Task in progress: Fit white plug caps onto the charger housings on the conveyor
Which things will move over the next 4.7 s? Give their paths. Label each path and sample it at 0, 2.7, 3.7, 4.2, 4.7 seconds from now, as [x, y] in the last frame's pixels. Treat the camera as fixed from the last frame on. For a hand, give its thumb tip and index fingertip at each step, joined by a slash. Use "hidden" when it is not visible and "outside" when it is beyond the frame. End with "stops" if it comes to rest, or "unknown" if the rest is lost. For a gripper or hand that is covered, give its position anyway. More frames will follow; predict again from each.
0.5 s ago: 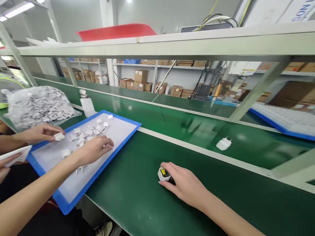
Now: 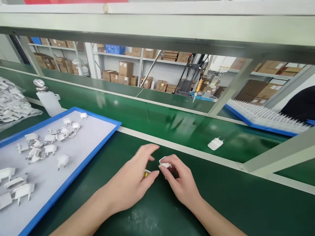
white charger housing: [147, 174] [155, 171] [156, 176] [154, 173] [161, 174]
white two-pin plug cap: [165, 163] [157, 167] [158, 173] [155, 170] [155, 174]
left hand: [156, 172]/[158, 151] [164, 182]/[160, 169] [160, 181]/[158, 178] [160, 181]/[157, 175] [165, 182]/[158, 173]
right hand: [163, 167]/[159, 164] [164, 166]/[155, 170] [166, 173]/[159, 181] [167, 170]/[159, 178] unknown

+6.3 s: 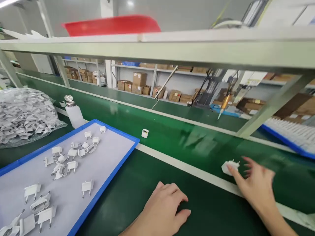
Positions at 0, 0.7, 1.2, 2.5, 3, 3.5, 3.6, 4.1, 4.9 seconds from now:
white charger housing: [145, 133] [156, 144] [183, 230] outside outside outside outside outside outside
white two-pin plug cap: hidden hidden hidden [234, 235] outside outside outside outside outside
left hand: [191, 215]/[191, 206] [177, 193]/[182, 193] [173, 188]/[172, 180] [206, 225]/[195, 207] outside outside outside outside outside

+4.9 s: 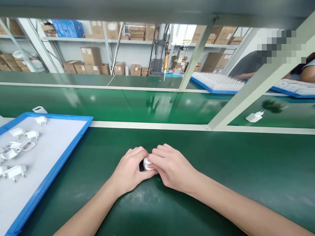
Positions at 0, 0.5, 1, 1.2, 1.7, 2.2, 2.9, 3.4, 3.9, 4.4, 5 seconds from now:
white charger housing: [148, 165] [163, 119] [173, 112] stops
white two-pin plug cap: [149, 163] [166, 116] [174, 108] stops
white charger housing: [39, 110] [39, 110] [39, 110] [39, 110] [39, 110] [39, 110] [39, 110] [133, 165] [147, 160] stops
white two-pin plug cap: hidden hidden hidden hidden hidden hidden [119, 165] [149, 142] [144, 146] [140, 156] [141, 157]
left hand: [154, 167]/[148, 167] [152, 157]/[146, 140] [88, 116]/[86, 109] [70, 107]/[66, 103] [119, 125]/[113, 120] [86, 166]/[76, 159] [120, 156]/[116, 158] [137, 181]/[138, 164] [148, 163]/[140, 158] [149, 165]/[137, 160] [149, 164]/[137, 160]
right hand: [153, 161]/[155, 170] [170, 114]/[172, 115] [167, 123]/[168, 123] [158, 132]/[158, 131] [158, 130]/[159, 131] [158, 134]/[157, 132] [141, 155]/[136, 140] [144, 143]/[140, 139] [142, 154]/[129, 148] [140, 155]/[138, 158] [143, 154]/[140, 160]

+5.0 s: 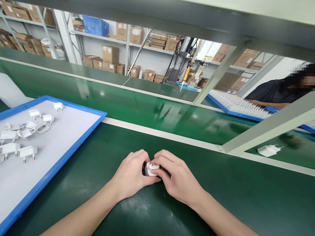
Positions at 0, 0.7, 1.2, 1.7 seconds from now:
white charger housing: [150, 170] [178, 125] hidden hidden
white two-pin plug cap: [154, 167] [184, 122] hidden hidden
left hand: [159, 177]/[147, 169] [165, 166]/[156, 156] [159, 160]/[155, 158] [164, 138]/[163, 128]
right hand: [156, 165]/[152, 171] [184, 121]/[184, 125] unknown

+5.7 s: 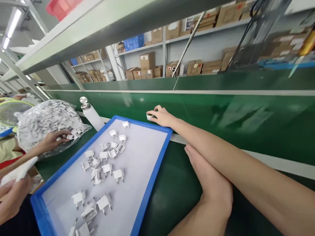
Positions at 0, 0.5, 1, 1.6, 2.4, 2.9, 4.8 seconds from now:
white charger housing: [150, 116] hidden hidden outside outside outside hidden

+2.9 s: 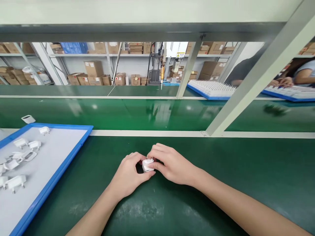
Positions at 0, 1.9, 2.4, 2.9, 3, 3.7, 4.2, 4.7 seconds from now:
white charger housing: [148, 168] hidden hidden hidden [189, 117] stops
white two-pin plug cap: [148, 163] hidden hidden hidden [186, 110] stops
white charger housing: [28, 119] [28, 119] [28, 119] [73, 130] [81, 132] [129, 143] [120, 172] [124, 177]
white two-pin plug cap: hidden hidden hidden hidden hidden hidden [19, 170] [124, 158]
left hand: [152, 171]/[148, 168] [145, 154]/[138, 136] unknown

